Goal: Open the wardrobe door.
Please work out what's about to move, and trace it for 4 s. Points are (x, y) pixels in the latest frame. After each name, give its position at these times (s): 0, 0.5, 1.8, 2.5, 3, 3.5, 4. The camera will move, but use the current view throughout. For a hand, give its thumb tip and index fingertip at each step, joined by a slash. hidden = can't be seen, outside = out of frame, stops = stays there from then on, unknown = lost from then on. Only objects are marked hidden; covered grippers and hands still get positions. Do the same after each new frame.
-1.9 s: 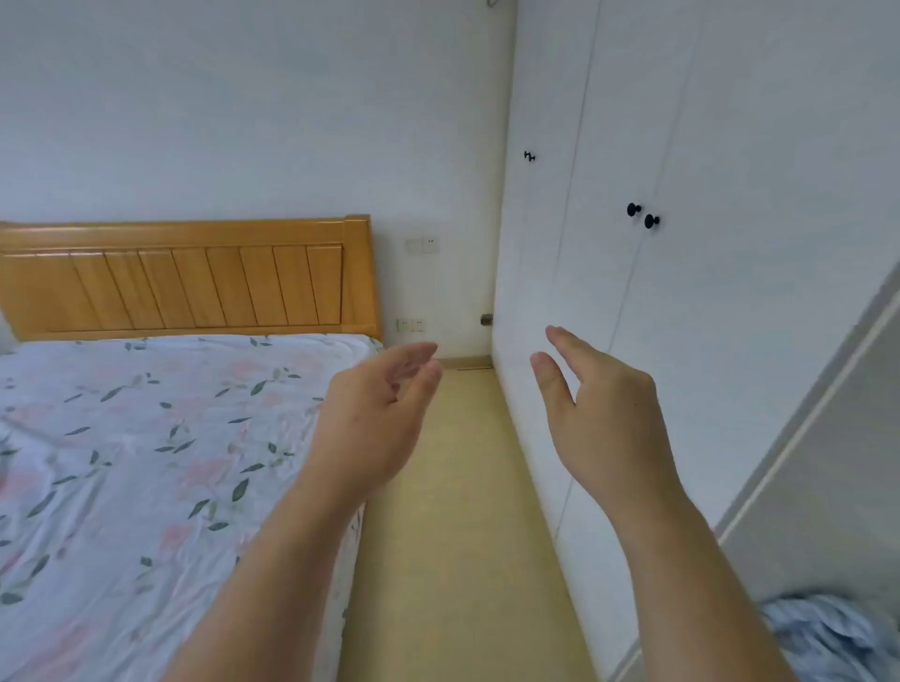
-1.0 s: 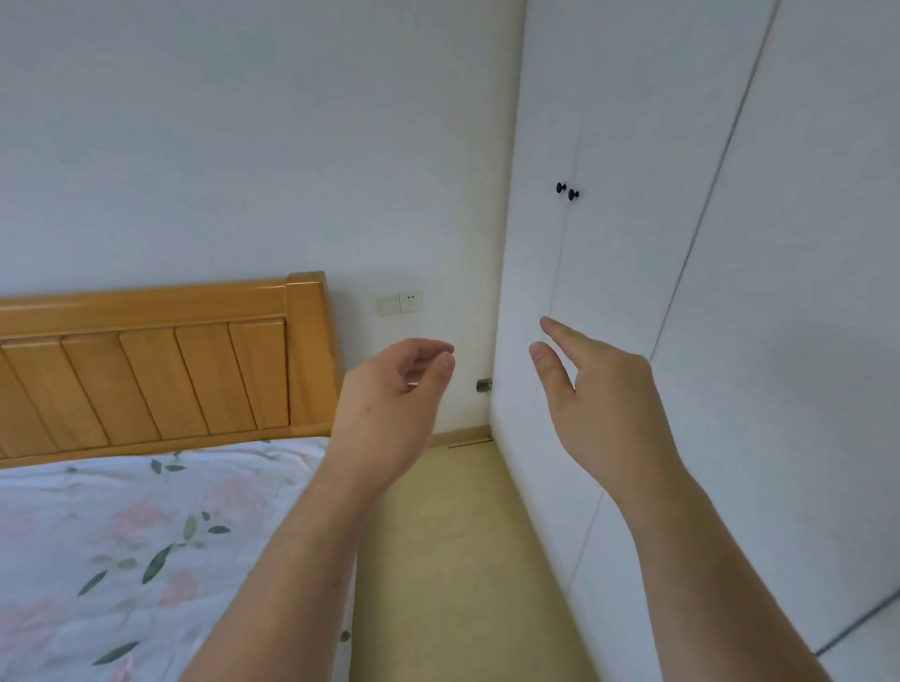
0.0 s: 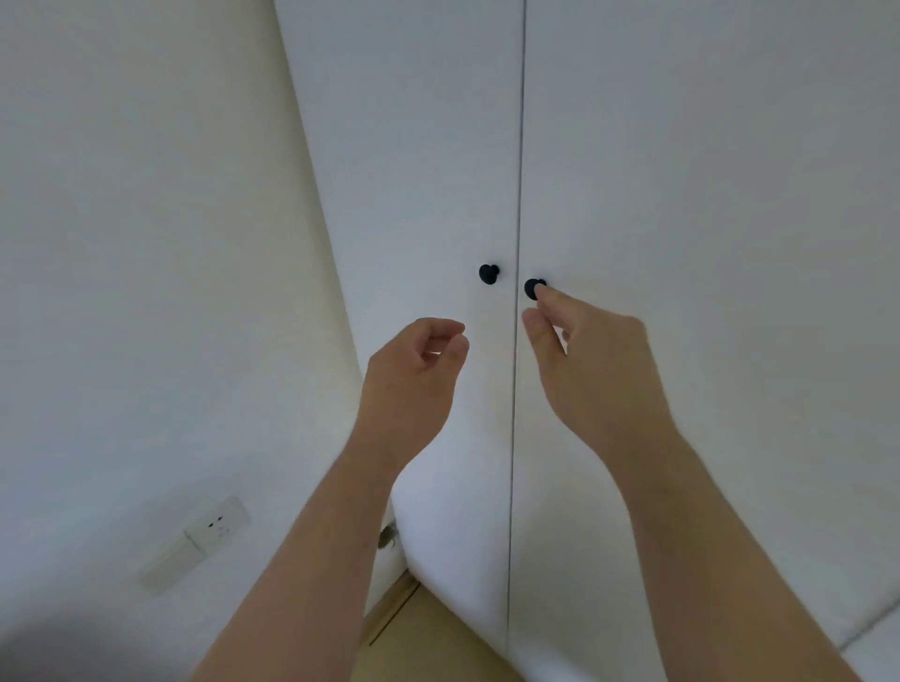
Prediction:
white wardrobe door with black knob: (422, 267) (422, 267) (293, 280) (244, 268) (351, 585) stops
left hand: (457, 339)/(463, 329) (483, 284)/(487, 262) (146, 344)/(169, 321) (65, 370)/(68, 336) (124, 337)/(116, 324) (437, 311)/(451, 310) (520, 252)/(533, 276)
right hand: (534, 309)/(535, 292) (504, 299)/(524, 294) (183, 327)/(201, 358) (74, 309)/(85, 340) (169, 299)/(179, 294) (501, 303)/(514, 293) (525, 282)/(523, 284)

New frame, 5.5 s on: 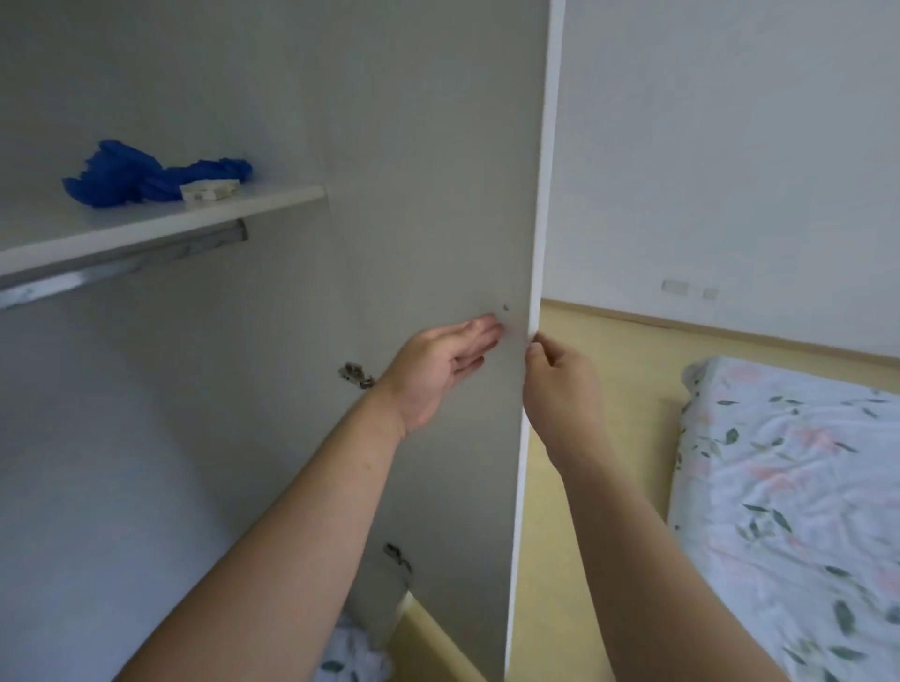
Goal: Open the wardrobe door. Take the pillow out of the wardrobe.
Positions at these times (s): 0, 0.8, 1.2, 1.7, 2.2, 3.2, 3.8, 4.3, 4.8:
white wardrobe door with black knob: (443, 281) (378, 491) stops
white floral pillow: (352, 654) (352, 654) (352, 654) (248, 669) (241, 669) (342, 600) (307, 624) outside (334, 676)
left hand: (476, 326)/(493, 321) (305, 574)/(313, 575) (292, 655)/(295, 665) outside outside/(263, 664) (286, 631)/(282, 601) outside unknown
right hand: (537, 345)/(515, 358) (354, 541)/(352, 555) (323, 636)/(335, 633) (316, 657)/(357, 636) (278, 661)/(290, 668) (280, 635)/(276, 564) outside/(206, 671) outside outside

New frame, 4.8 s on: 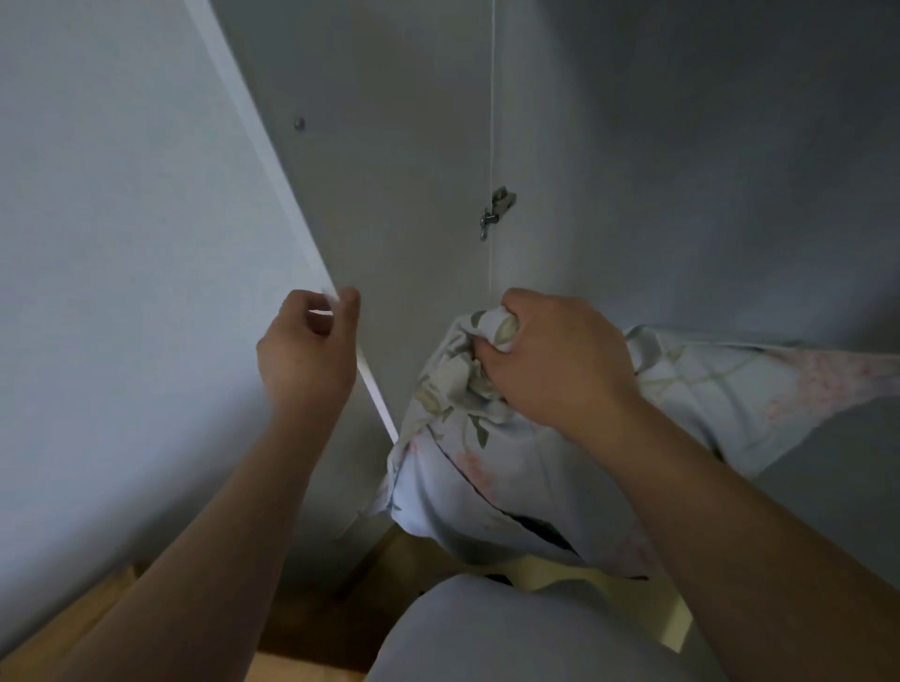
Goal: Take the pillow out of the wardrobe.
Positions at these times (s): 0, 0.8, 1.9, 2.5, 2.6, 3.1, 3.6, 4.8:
white wardrobe door with black knob: (380, 169) (606, 141) (593, 389) stops
white wardrobe door with black knob: (844, 492) (844, 492) (844, 492) outside outside outside outside outside
white floral pillow: (591, 450) (713, 542) (611, 470) outside outside outside (574, 616) (619, 524)
left hand: (345, 290)/(333, 312) (716, 285)/(641, 303) (756, 296)/(756, 298) outside outside outside (889, 500)/(894, 529) (782, 346)/outside
right hand: (480, 328)/(522, 344) (668, 368)/(712, 404) (693, 355)/(698, 388) (808, 670)/outside outside outside (728, 580)/(708, 640) (762, 434)/(749, 484)

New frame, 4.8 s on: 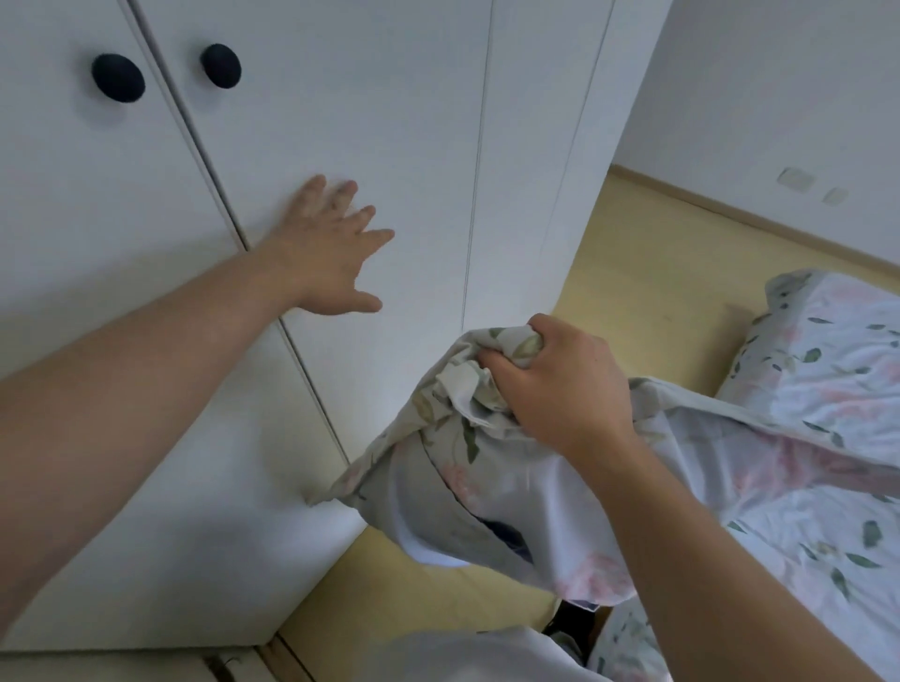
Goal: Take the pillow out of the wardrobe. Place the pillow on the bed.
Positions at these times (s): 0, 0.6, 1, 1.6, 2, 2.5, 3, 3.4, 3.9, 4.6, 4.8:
white wardrobe door with black knob: (352, 183) (409, 185) stops
white floral pillow: (555, 478) (650, 425) (793, 373) outside outside outside outside outside outside outside outside
left hand: (382, 300)/(391, 222) (620, 351)/(615, 336) (831, 318)/(840, 307) outside outside outside outside outside outside (752, 671)/(742, 670) (719, 645)/(704, 631)
right hand: (492, 344)/(529, 368) (682, 305)/(687, 339) (869, 505)/outside outside outside outside outside outside outside outside outside

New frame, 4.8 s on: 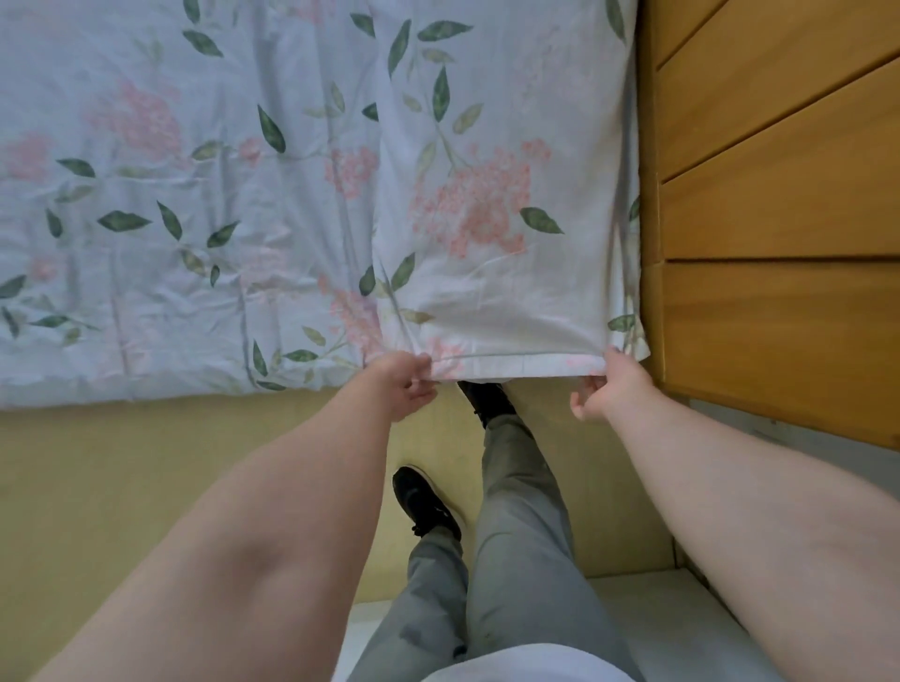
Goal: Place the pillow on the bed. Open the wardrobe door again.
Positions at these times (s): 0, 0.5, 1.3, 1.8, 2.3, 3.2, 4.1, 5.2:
white floral pillow: (506, 176) (483, 113) hidden hidden hidden hidden hidden hidden
left hand: (429, 365)/(422, 372) (274, 347)/(283, 332) unknown
right hand: (593, 345)/(586, 359) (392, 270)/(371, 304) unknown

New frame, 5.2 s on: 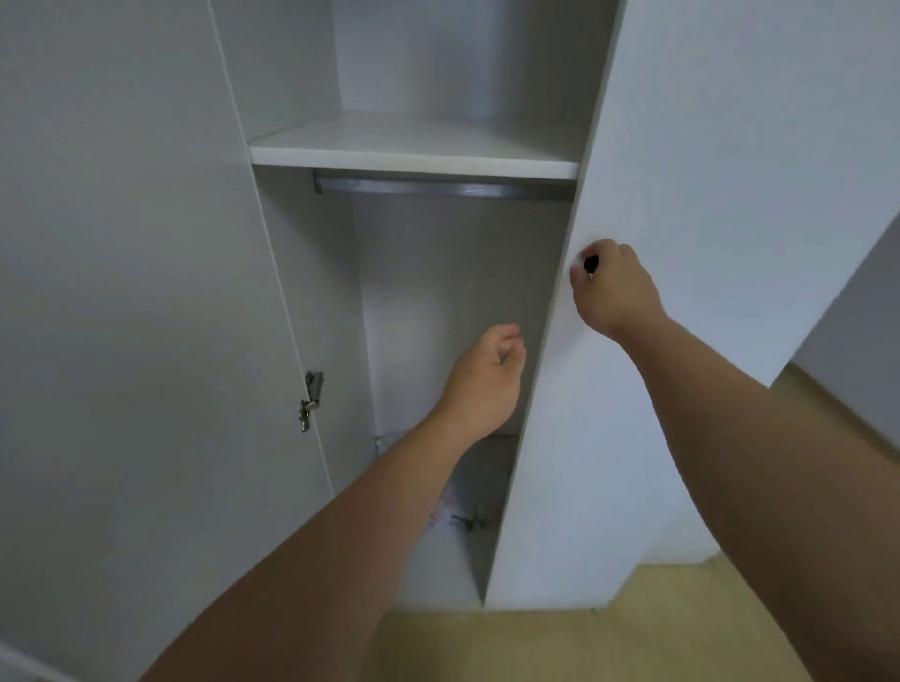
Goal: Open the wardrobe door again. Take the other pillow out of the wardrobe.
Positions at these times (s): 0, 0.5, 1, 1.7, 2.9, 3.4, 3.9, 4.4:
white wardrobe door with black knob: (703, 281) (778, 312) (895, 419) outside stops
white floral pillow: (464, 485) (464, 485) (464, 485) (464, 485) (463, 475) (478, 485) (491, 505) (556, 564)
left hand: (517, 344)/(517, 327) (652, 350)/(682, 363) (898, 470)/outside (692, 490)/(711, 504) (442, 479)/(440, 493) (463, 490)/(464, 492) (513, 503)/(517, 506) (540, 562)/(548, 496)
right hand: (579, 266)/(585, 262) (728, 343)/(717, 352) outside (768, 536)/(758, 527) (477, 520)/(474, 532) (483, 505)/(472, 528) (520, 513)/(505, 515) (591, 554)/(568, 552)

